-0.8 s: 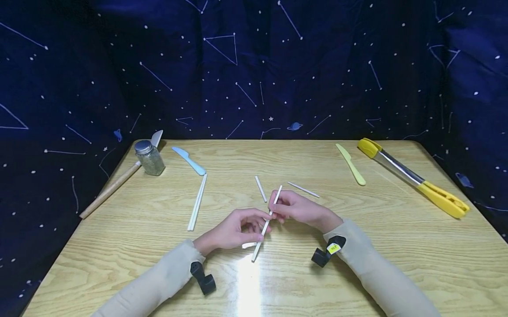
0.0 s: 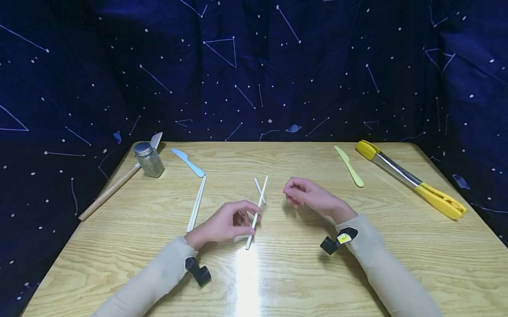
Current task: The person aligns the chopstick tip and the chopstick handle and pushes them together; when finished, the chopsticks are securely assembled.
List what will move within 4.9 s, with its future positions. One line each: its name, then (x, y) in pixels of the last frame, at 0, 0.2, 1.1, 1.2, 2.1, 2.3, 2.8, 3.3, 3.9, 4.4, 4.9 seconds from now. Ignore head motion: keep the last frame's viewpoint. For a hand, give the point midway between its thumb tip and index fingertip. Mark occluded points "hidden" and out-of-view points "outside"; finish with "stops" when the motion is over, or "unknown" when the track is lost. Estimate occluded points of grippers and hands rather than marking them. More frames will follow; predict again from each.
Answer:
full-length white chopstick: (257, 212) (250, 207) (232, 206) (230, 205) (218, 204) (218, 204) (226, 183) stops
left hand: (262, 221) (254, 213) (239, 209) (237, 209) (227, 205) (229, 202) (245, 196) (263, 187) (268, 193) (270, 184) (265, 186)
right hand: (291, 192) (298, 181) (305, 189) (306, 190) (308, 191) (307, 190) (307, 187) (306, 187) (307, 186) (306, 186) (301, 185)

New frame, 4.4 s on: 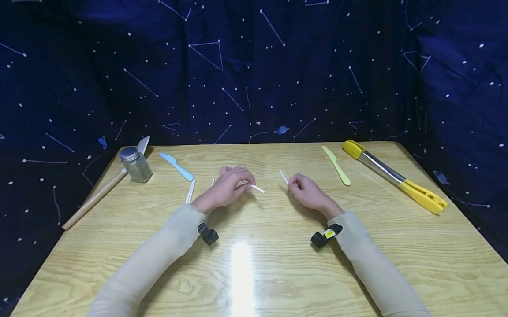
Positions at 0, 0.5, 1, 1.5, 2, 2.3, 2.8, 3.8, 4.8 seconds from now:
white chopstick handle piece: (253, 187) (249, 187) (250, 196) (250, 194) (253, 195) (253, 197) (251, 201) (251, 232) (245, 226)
white tapered chopstick tip piece: (287, 182) (285, 185) (287, 178) (282, 182) (281, 184) (281, 185) (279, 188) (273, 197) (258, 189)
left hand: (259, 186) (253, 188) (254, 197) (252, 196) (254, 199) (255, 200) (254, 203) (270, 213) (260, 208)
right hand: (294, 186) (290, 185) (290, 180) (287, 182) (286, 184) (285, 186) (284, 190) (278, 196) (279, 191)

